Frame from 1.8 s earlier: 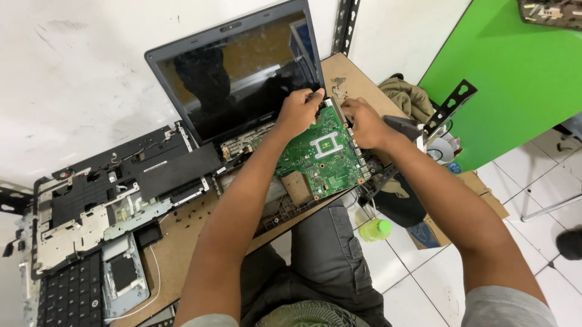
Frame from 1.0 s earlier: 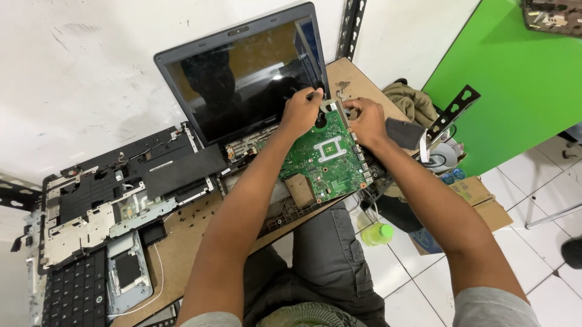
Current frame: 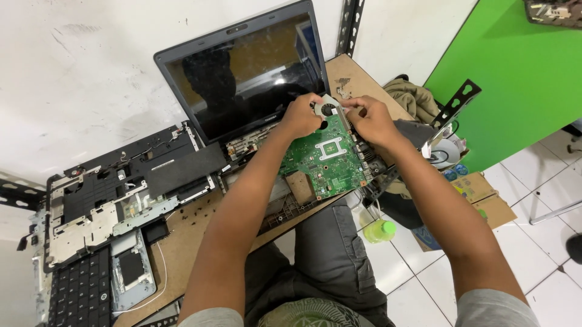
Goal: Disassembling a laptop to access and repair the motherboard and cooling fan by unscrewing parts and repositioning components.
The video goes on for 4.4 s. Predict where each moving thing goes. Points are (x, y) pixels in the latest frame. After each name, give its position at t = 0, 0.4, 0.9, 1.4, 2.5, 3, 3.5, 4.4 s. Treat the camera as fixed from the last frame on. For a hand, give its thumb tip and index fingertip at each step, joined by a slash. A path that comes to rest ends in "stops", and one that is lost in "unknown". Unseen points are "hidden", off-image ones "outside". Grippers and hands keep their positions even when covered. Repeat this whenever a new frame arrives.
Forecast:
silver and black cooling fan: (326, 109) (325, 112) (325, 116) (327, 117) (325, 118) stops
left hand: (321, 118)/(323, 103) (316, 114)/(314, 101) (323, 125)/(327, 112) (317, 118)/(317, 118) (319, 125)/(318, 120) (313, 121)/(317, 126) (320, 129)/(313, 134) (319, 128)/(319, 119)
right hand: (348, 112)/(339, 105) (343, 120)/(347, 125) (345, 119)/(348, 127) (346, 127)/(347, 130) (353, 128)/(352, 136) (355, 126)/(355, 134) (352, 128)/(356, 133) (351, 130)/(358, 137)

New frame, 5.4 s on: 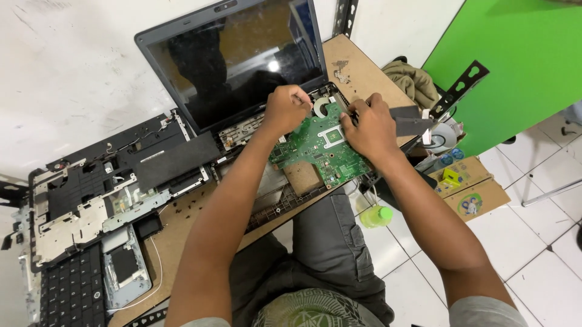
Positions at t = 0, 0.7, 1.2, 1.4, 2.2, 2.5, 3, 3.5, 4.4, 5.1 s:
left hand: (306, 106)/(311, 102) (311, 114)/(317, 105) (320, 116)/(314, 116) (314, 119)/(311, 120) (308, 117)/(305, 119) (311, 117)/(311, 114) (308, 124)/(315, 117) (310, 124)/(317, 117) (305, 119)/(311, 110) (310, 120)/(315, 110)
right hand: (345, 117)/(351, 112) (340, 110)/(349, 111) (346, 109)/(348, 111) (346, 110)/(346, 111) (335, 108)/(338, 109) (334, 107)/(339, 106) (339, 104)/(341, 110) (339, 104)/(345, 114) (332, 101)/(334, 98) (340, 104)/(339, 103)

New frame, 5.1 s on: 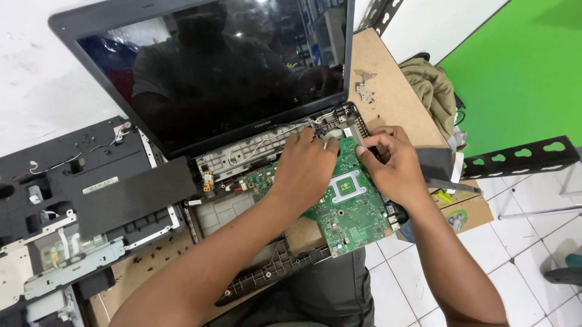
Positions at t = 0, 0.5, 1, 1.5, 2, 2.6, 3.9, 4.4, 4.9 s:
silver and black cooling fan: (335, 139) (338, 141) (338, 141) (335, 141) (336, 143) (337, 139) (341, 140) (347, 145) (350, 135)
left hand: (319, 159)/(328, 146) (323, 154)/(323, 160) (326, 160)/(323, 161) (319, 156)/(317, 154) (319, 145)/(329, 145) (319, 130)/(329, 126) (341, 106)/(353, 101) (348, 115)/(346, 96) (328, 122)/(331, 107)
right hand: (362, 146)/(359, 142) (368, 148)/(367, 148) (361, 148)/(367, 147) (359, 152)/(364, 144) (366, 145)/(365, 141) (367, 147)/(368, 140) (348, 141)/(350, 131) (360, 128)/(352, 119) (367, 134)/(369, 117)

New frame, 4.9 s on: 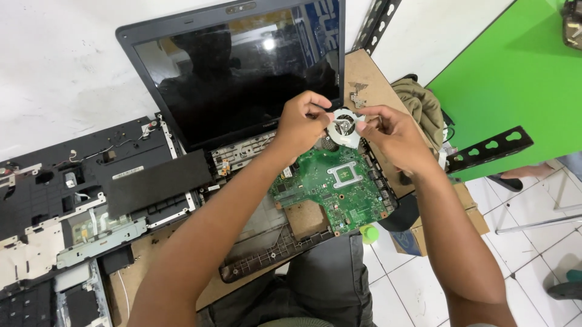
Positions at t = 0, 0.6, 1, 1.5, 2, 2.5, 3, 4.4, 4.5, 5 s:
silver and black cooling fan: (346, 128) (354, 124) (356, 124) (365, 107) (354, 113) (335, 133) (333, 133) (335, 138) stops
left hand: (328, 118)/(330, 106) (319, 125)/(321, 118) (340, 165)/(324, 155) (349, 167)/(329, 152) (351, 168)/(332, 153) (350, 170)/(332, 154) (350, 171)/(330, 155) stops
right hand: (360, 126)/(362, 114) (368, 121)/(362, 111) (368, 120)/(362, 110) (380, 106)/(379, 94) (372, 110)/(372, 97) (345, 129)/(347, 121) (356, 131)/(343, 119) (345, 135)/(340, 123) (343, 137)/(340, 131) (344, 138)/(340, 130)

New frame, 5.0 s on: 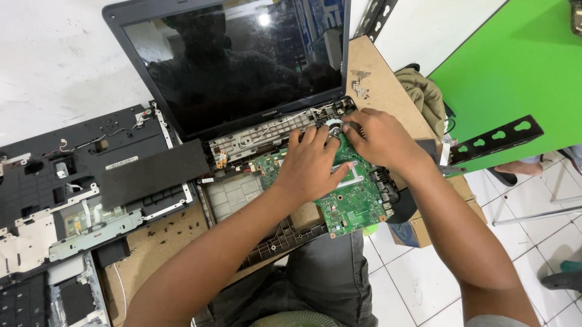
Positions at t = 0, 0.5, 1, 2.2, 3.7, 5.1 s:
left hand: (350, 166)/(333, 145) (351, 166)/(333, 146) (349, 161)/(333, 143) (353, 160)/(338, 139) (356, 161)/(341, 136) (355, 166)/(345, 136)
right hand: (347, 128)/(342, 121) (351, 130)/(349, 118) (356, 113)/(347, 109) (352, 117)/(347, 108) (354, 118)/(351, 113) (351, 119)/(352, 121)

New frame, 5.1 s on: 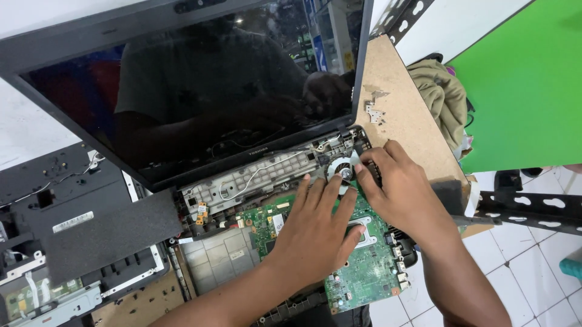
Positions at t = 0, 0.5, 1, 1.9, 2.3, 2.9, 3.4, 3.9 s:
green laptop motherboard: (335, 240) (333, 239) (332, 241) (331, 243) (331, 255) (325, 259) stops
silver and black cooling fan: (344, 171) (342, 169) (342, 169) (339, 146) (344, 156) (344, 174) (346, 179) (345, 180)
left hand: (364, 232)/(353, 192) (365, 231)/(361, 186) (364, 221)/(358, 181) (355, 235)/(362, 227) (359, 246)/(362, 244) (358, 243)/(353, 232) (350, 233)/(346, 209) (300, 197)/(296, 191)
right hand: (361, 166)/(362, 163) (360, 167)/(358, 163) (359, 164)/(357, 166) (355, 133)/(365, 124) (358, 143)/(358, 131) (358, 156)/(346, 144) (350, 189)/(344, 159) (341, 201)/(341, 161)

